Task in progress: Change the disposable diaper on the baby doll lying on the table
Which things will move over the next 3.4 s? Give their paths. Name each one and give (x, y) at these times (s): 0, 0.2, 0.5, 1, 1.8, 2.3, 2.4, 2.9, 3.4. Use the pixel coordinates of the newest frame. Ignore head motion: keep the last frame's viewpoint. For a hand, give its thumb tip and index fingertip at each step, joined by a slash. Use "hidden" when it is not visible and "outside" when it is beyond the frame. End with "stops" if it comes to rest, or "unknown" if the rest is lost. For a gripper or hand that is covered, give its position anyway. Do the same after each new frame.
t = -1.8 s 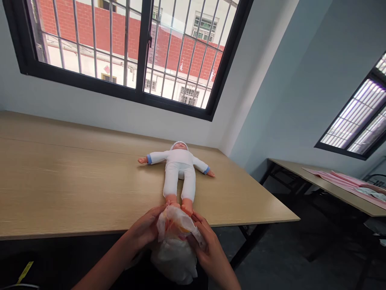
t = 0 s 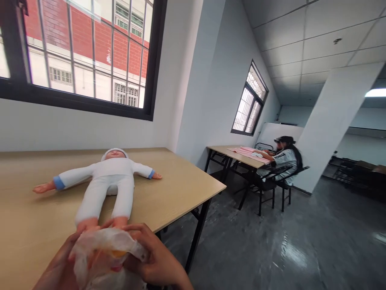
baby doll in white outfit: (112, 177) (112, 176) (109, 175) (108, 163) (116, 155) (118, 155) (117, 156) (121, 165) (116, 177)
white disposable diaper: (107, 262) (114, 265) (189, 197) (177, 179) (134, 197) (116, 197) (115, 199) (118, 203) (118, 203)
right hand: (116, 272)/(114, 245) (145, 248)/(140, 242) (195, 157)/(196, 160) (175, 197)/(170, 192) (135, 224)/(119, 217) (120, 221)/(102, 223) (121, 221)/(102, 223) (117, 226)/(104, 220) (105, 269)/(101, 239)

